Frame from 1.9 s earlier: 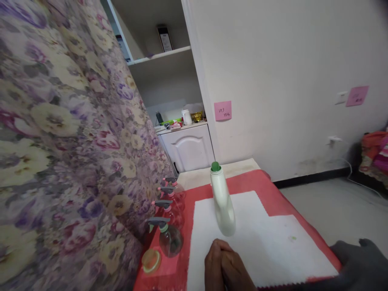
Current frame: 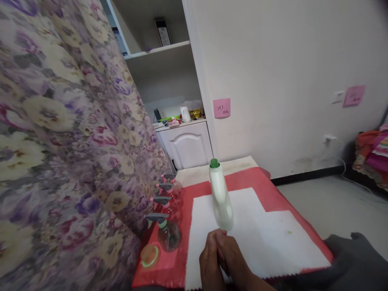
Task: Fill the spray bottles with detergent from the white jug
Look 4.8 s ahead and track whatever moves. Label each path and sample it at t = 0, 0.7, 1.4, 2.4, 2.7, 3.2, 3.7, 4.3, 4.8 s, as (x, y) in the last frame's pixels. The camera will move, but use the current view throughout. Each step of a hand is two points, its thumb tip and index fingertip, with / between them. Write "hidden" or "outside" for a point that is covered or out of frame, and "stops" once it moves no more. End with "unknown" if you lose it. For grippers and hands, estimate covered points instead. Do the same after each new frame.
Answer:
left hand: (212, 236)/(224, 234) (211, 236)/(224, 235) (212, 237)/(222, 237) (182, 230)/(198, 247) (178, 227)/(195, 246) (175, 227)/(194, 245) (176, 227)/(195, 245) (177, 227)/(196, 243) (167, 242)/(161, 239)
right hand: (217, 231)/(224, 259) (217, 232)/(223, 258) (217, 232)/(223, 256) (225, 210)/(224, 241) (223, 205)/(225, 236) (228, 202)/(228, 231) (227, 204)/(227, 233) (224, 205)/(226, 234) (206, 257)/(220, 272)

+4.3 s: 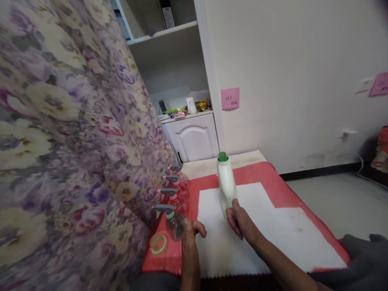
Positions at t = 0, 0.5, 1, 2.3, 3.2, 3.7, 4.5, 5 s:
green spray bottle: (175, 226) (175, 226) (178, 223) (260, 244) (261, 247) (260, 245) (260, 244) (253, 246)
grey and green spray head: (166, 209) (166, 209) (166, 208) (252, 223) (257, 226) (258, 222) (257, 223) (246, 223)
left hand: (185, 219)/(204, 236) (174, 232)/(168, 229) (172, 215)/(168, 212) (247, 240)/(243, 228) (250, 238)/(243, 230) (252, 236)/(243, 225) (250, 238)/(242, 225) (244, 234)/(236, 226)
right hand: (233, 199)/(235, 228) (214, 249)/(227, 263) (214, 261)/(228, 268) (253, 268)/(241, 229) (254, 263)/(244, 229) (255, 265)/(245, 228) (252, 264)/(244, 227) (248, 265)/(239, 227)

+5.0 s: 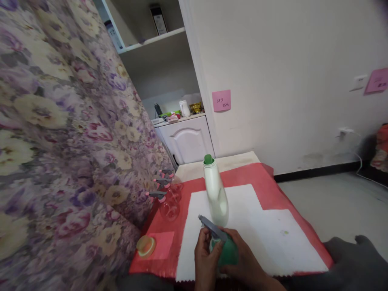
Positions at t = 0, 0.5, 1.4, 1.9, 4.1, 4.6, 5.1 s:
white detergent jug: (216, 194) (216, 194) (216, 194) (216, 194) (228, 194) (247, 205) (248, 208)
green spray bottle: (226, 251) (215, 249) (217, 253) (213, 248) hidden hidden hidden
grey and green spray head: (213, 230) (175, 224) (185, 229) (184, 233) (182, 229) stops
left hand: (222, 239)/(216, 231) (183, 232)/(183, 221) (176, 242)/(185, 231) (175, 243)/(183, 232) unknown
right hand: (228, 270)/(221, 231) (217, 268)/(214, 231) (218, 267)/(217, 235) (213, 261)/(214, 231) (228, 195)/(232, 198) (248, 208)/(253, 211) (245, 212)/(252, 218)

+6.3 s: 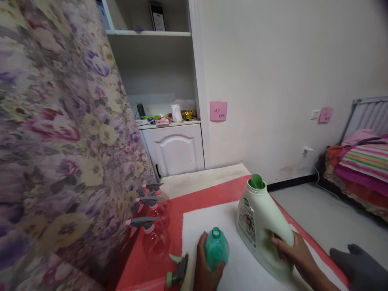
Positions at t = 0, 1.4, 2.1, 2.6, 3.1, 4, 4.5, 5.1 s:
white detergent jug: (264, 229) (279, 241) (281, 241) (281, 241) (277, 237) stops
left hand: (216, 264)/(206, 236) (214, 265)/(204, 236) (215, 263)/(206, 236) (214, 267)/(204, 235) (212, 242)/(211, 225) (215, 239)/(216, 229) stops
right hand: (270, 238)/(279, 248) (279, 237)/(268, 217) (273, 235)/(255, 210) (271, 237)/(253, 215) stops

